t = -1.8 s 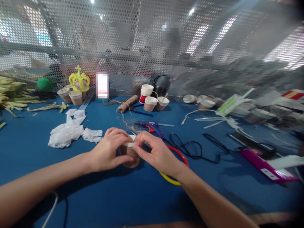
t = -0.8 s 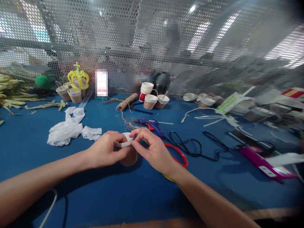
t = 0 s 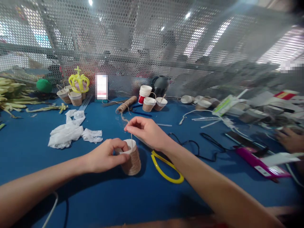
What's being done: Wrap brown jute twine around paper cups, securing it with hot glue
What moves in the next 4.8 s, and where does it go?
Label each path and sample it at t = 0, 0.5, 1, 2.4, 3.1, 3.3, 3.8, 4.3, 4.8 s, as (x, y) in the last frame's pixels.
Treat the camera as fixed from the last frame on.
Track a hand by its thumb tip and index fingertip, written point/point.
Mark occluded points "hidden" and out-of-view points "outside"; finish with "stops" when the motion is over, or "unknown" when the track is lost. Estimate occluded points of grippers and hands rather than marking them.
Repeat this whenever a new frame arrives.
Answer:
twine-wrapped paper cup: (130, 158) (134, 162) (133, 161) (132, 154) (129, 142) stops
blue hot glue gun: (150, 126) (150, 126) (150, 126) (155, 120) (163, 135) (160, 140) (158, 144) stops
left hand: (129, 156)/(128, 160) (131, 163)/(127, 168) (130, 160)/(126, 165) (129, 151)/(123, 153) (126, 139)/(121, 146) (125, 139)/(121, 146) (124, 140)/(122, 146) (124, 140)/(122, 146) (124, 141)/(124, 145)
right hand: (126, 128)/(126, 129) (104, 136)/(110, 139) (151, 132)/(157, 134) (145, 131)/(145, 135) (151, 142)/(159, 154) (154, 150)/(151, 156) (153, 153)/(150, 155) (151, 153)/(150, 153) (151, 152)/(149, 152)

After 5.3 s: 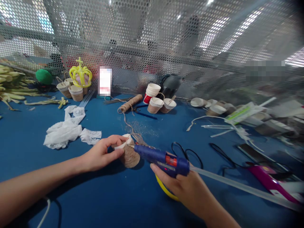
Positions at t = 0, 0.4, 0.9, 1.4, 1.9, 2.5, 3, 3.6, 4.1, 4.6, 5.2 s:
right hand: (155, 163)/(152, 165) (154, 167)/(153, 171) (156, 165)/(151, 166) (158, 165)/(151, 165) (153, 167)/(154, 172) (165, 163)/(150, 163) (164, 166)/(149, 164) (158, 164)/(159, 175) (153, 167)/(159, 179) (166, 166)/(150, 163) (153, 167)/(158, 180)

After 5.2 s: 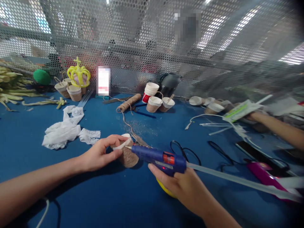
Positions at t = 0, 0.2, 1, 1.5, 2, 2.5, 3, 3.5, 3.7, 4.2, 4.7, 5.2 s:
twine-wrapped paper cup: (128, 153) (128, 153) (126, 151) (126, 158) (125, 161) (124, 167) (123, 167) (124, 168) (124, 168) (124, 174) (123, 172) (122, 169)
blue hot glue gun: (161, 159) (164, 155) (168, 134) (159, 122) (153, 134) stops
left hand: (122, 150)/(119, 155) (122, 150)/(118, 155) (121, 148)/(122, 149) (122, 153)/(118, 156) (122, 156)/(118, 160) (123, 159)/(117, 164) (123, 159)/(118, 165) (124, 159)/(118, 166) (123, 159)/(117, 166) (120, 165)/(118, 167) (126, 168)/(124, 166) (124, 165)/(123, 165)
right hand: (152, 165)/(157, 178) (157, 163)/(153, 168) (165, 138)/(163, 144) (152, 125)/(151, 127) (138, 140)/(138, 138) (139, 152)/(141, 156) (136, 152)/(138, 156) (136, 151)/(137, 154) (135, 150)/(137, 152) (134, 157)/(135, 160) (130, 160)/(130, 164) (131, 159)/(127, 157)

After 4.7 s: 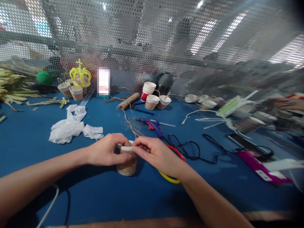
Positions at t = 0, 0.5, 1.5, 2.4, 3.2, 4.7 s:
twine-wrapped paper cup: (126, 160) (126, 157) (125, 158) (124, 140) (127, 146) (126, 142)
blue hot glue gun: (152, 124) (152, 124) (152, 124) (152, 124) (157, 111) (157, 141)
left hand: (130, 156)/(128, 154) (127, 153)/(127, 153) (128, 152)/(125, 154) (123, 140)/(122, 143) (124, 144)/(125, 146) (125, 139)/(119, 142)
right hand: (133, 148)/(132, 152) (134, 147)/(130, 147) (131, 150)/(128, 146) (152, 124)/(148, 129) (154, 122)/(155, 123) (152, 146)/(150, 149)

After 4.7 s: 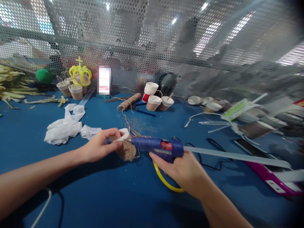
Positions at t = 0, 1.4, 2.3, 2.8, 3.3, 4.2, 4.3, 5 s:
right hand: (153, 151)/(150, 153) (155, 150)/(153, 153) (151, 153)/(152, 157) (155, 149)/(155, 156) (154, 152)/(160, 160) (153, 154)/(160, 164) (152, 154)/(154, 161) (153, 147)/(164, 162)

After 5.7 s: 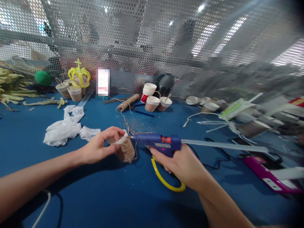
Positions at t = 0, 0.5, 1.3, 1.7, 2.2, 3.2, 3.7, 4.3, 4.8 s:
twine-wrapped paper cup: (124, 148) (124, 147) (124, 147) (121, 146) (122, 145) (123, 158) (122, 161) (121, 164) (121, 168)
blue hot glue gun: (159, 142) (158, 140) (160, 129) (156, 119) (150, 121) (153, 127) stops
left hand: (121, 144)/(116, 147) (120, 144)/(116, 147) (119, 144)/(115, 146) (118, 143)/(114, 145) (118, 142)/(113, 144) (123, 150)/(115, 152) (120, 151)/(114, 151) (116, 151)/(112, 149) (113, 153)/(112, 152)
right hand: (151, 148)/(163, 163) (151, 147)/(163, 161) (156, 138)/(154, 140) (151, 122)/(150, 125) (147, 121)/(150, 127) (136, 141)/(140, 151) (136, 141)/(140, 152) (135, 144)/(137, 145) (135, 149)/(136, 154)

